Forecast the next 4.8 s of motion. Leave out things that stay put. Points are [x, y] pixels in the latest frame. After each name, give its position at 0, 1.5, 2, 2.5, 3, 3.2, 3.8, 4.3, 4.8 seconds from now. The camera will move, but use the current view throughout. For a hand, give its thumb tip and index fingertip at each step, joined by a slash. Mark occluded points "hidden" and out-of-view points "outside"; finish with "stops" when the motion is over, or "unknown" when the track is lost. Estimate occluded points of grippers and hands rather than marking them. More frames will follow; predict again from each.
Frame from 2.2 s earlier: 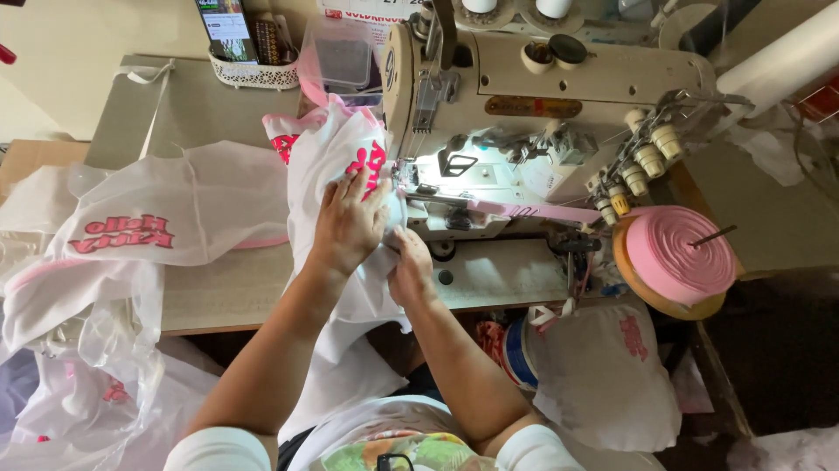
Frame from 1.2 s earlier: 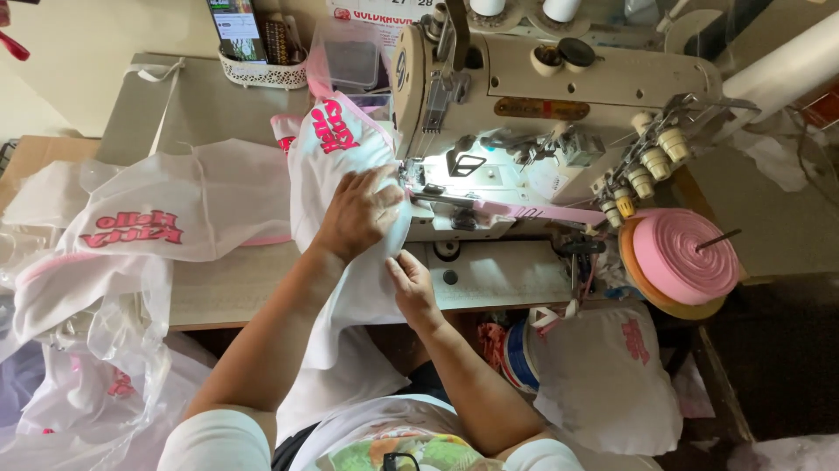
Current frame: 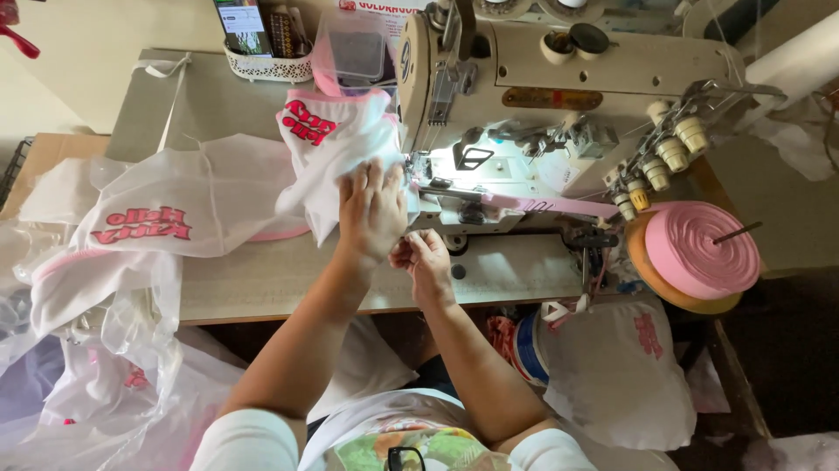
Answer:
white Hello Kitty fabric panel: [338, 157] [282, 138] stops
white Hello Kitty fabric panel: hidden [345, 233] [329, 239] [348, 221] [355, 211] [364, 206] [352, 228] [344, 226] [342, 215]
left hand: [401, 191]/[397, 164] [346, 240]/[357, 208] [413, 225]/[414, 198] [419, 228]/[427, 210] [407, 221]/[416, 206] [393, 263]/[390, 251] [400, 222]/[408, 201] [395, 170]/[390, 144] [406, 216]/[412, 192]
right hand: [411, 234]/[408, 238] [418, 194]/[419, 193] [397, 238]/[396, 240] [409, 219]/[404, 228] [402, 275]/[405, 279] [418, 250]/[418, 263] [404, 225]/[406, 230] [393, 233]/[387, 232] [398, 251]/[393, 250]

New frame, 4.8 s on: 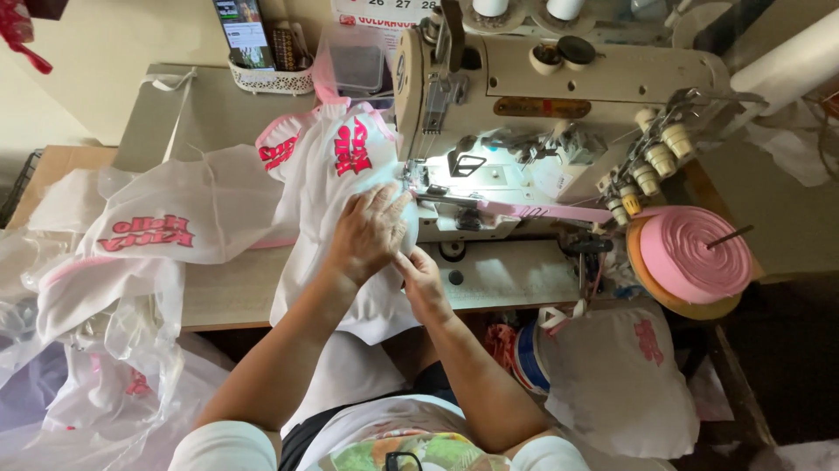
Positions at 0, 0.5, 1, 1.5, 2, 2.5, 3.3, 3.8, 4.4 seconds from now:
white Hello Kitty fabric panel: [338, 216] [362, 215] [344, 186] [339, 165] [353, 162] [332, 150] stops
white Hello Kitty fabric panel: hidden hidden hidden hidden hidden [329, 343] [338, 268] [334, 265] [350, 236]
left hand: [403, 220]/[409, 196] [389, 251]/[383, 243] [402, 227]/[402, 197] [402, 186]/[388, 162] [334, 188]/[321, 153] unknown
right hand: [396, 254]/[391, 253] [406, 239]/[402, 249] [408, 224]/[408, 230] [415, 243]/[412, 250] [399, 302]/[401, 311] [338, 391]/[336, 379] [416, 204]/[417, 198] [399, 252]/[399, 252] [397, 256]/[399, 267]

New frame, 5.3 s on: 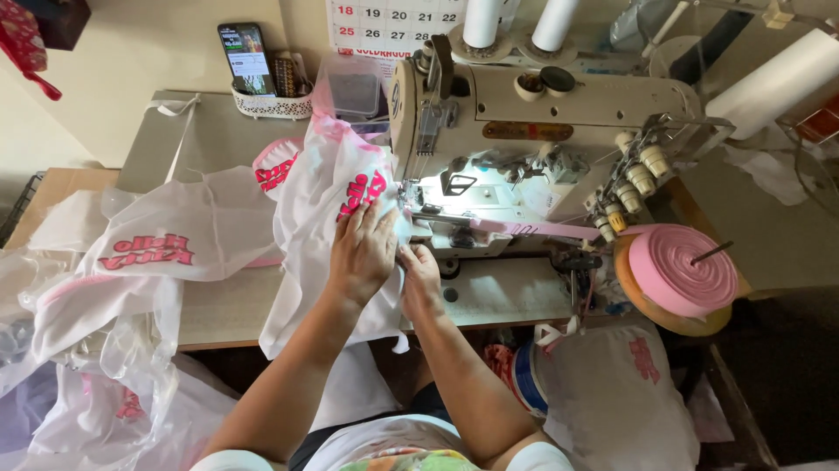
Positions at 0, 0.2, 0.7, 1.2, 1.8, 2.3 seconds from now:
white Hello Kitty fabric panel: [328, 242] [326, 241] [330, 233] [348, 242] [360, 231] [336, 204]
left hand: [393, 230]/[395, 209] [390, 211]/[389, 189] [398, 244]/[402, 225] [385, 219]/[376, 194] [324, 284]/[328, 257] [389, 239]/[389, 220]
right hand: [401, 244]/[401, 249] [400, 249]/[394, 255] [386, 265]/[380, 258] [395, 263]/[388, 265] [416, 247]/[417, 253] [395, 248]/[396, 249]

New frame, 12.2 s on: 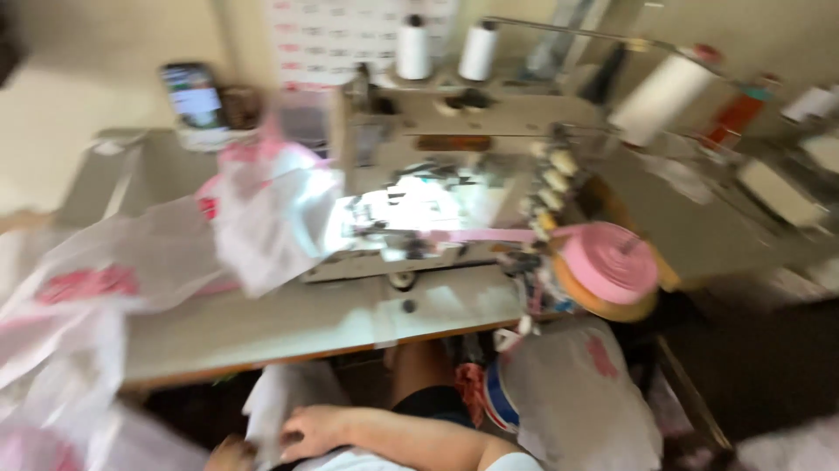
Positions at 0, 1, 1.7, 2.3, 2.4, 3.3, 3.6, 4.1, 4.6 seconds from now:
white Hello Kitty fabric panel: [269, 425] [274, 374] [259, 310] [253, 306] [254, 302] [296, 268] [270, 270] [270, 270] [272, 246]
right hand: [279, 456]/[283, 441] [345, 349]/[347, 355] [341, 244]/[339, 240] [340, 276]/[336, 275] [340, 271]/[335, 268] [358, 257]/[358, 262] [333, 254]/[340, 261] [342, 267]/[337, 275] [332, 282]/[328, 277]

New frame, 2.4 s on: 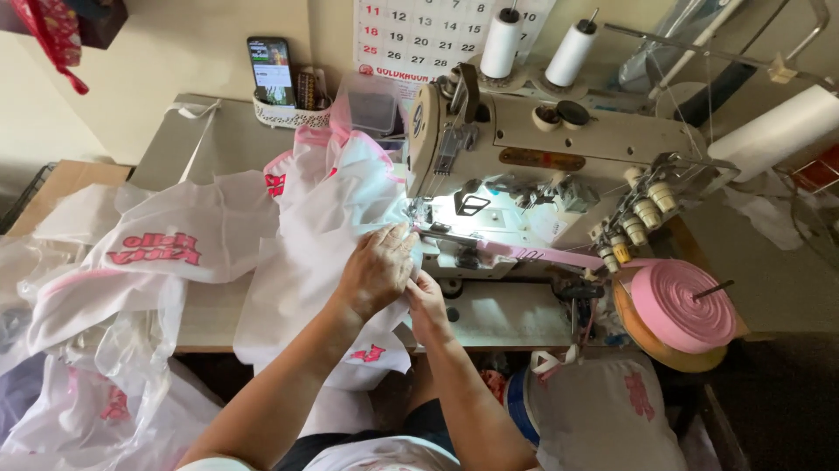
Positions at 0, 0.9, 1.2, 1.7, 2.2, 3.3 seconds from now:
white Hello Kitty fabric panel: [317, 294] [359, 265] [338, 266] [333, 262] [340, 241] [370, 219]
left hand: [410, 257]/[412, 237] [357, 295]/[353, 293] [404, 256]/[406, 238] [400, 212]/[391, 188] [404, 260]/[411, 242] [368, 228]/[373, 221]
right hand: [401, 274]/[397, 270] [422, 263]/[422, 269] [400, 258]/[405, 266] [402, 269]/[396, 276] [392, 284]/[388, 278] [409, 264]/[410, 270]

